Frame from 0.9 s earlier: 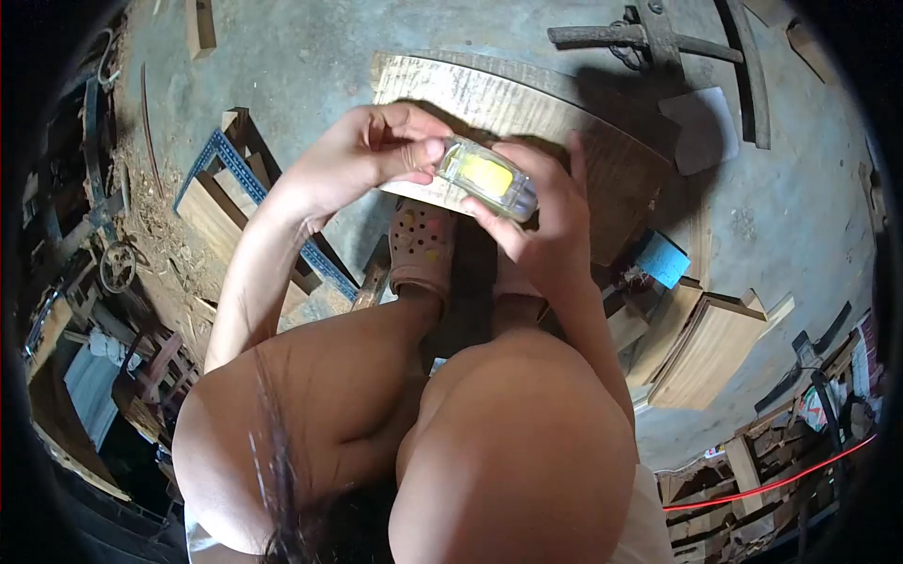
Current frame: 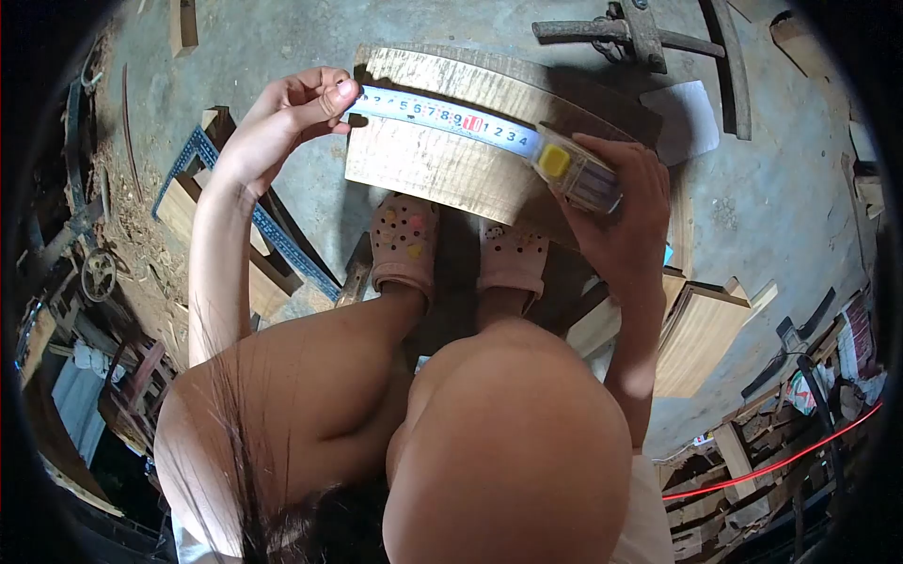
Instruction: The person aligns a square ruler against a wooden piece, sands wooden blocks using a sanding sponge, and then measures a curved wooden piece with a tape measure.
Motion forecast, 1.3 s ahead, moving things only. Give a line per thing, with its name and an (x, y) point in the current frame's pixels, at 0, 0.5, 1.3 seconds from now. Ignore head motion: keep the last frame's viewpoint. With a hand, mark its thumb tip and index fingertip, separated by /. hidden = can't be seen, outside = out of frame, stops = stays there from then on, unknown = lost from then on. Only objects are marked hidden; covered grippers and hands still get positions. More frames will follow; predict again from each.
clear tape measure with yellow button: (576, 172) (561, 168) (649, 209)
left hand: (356, 81)/(356, 96) (364, 88)/(357, 92) (377, 91)/(355, 103)
right hand: (564, 193)/(577, 139) (551, 187)/(569, 141) (642, 222)/(663, 186)

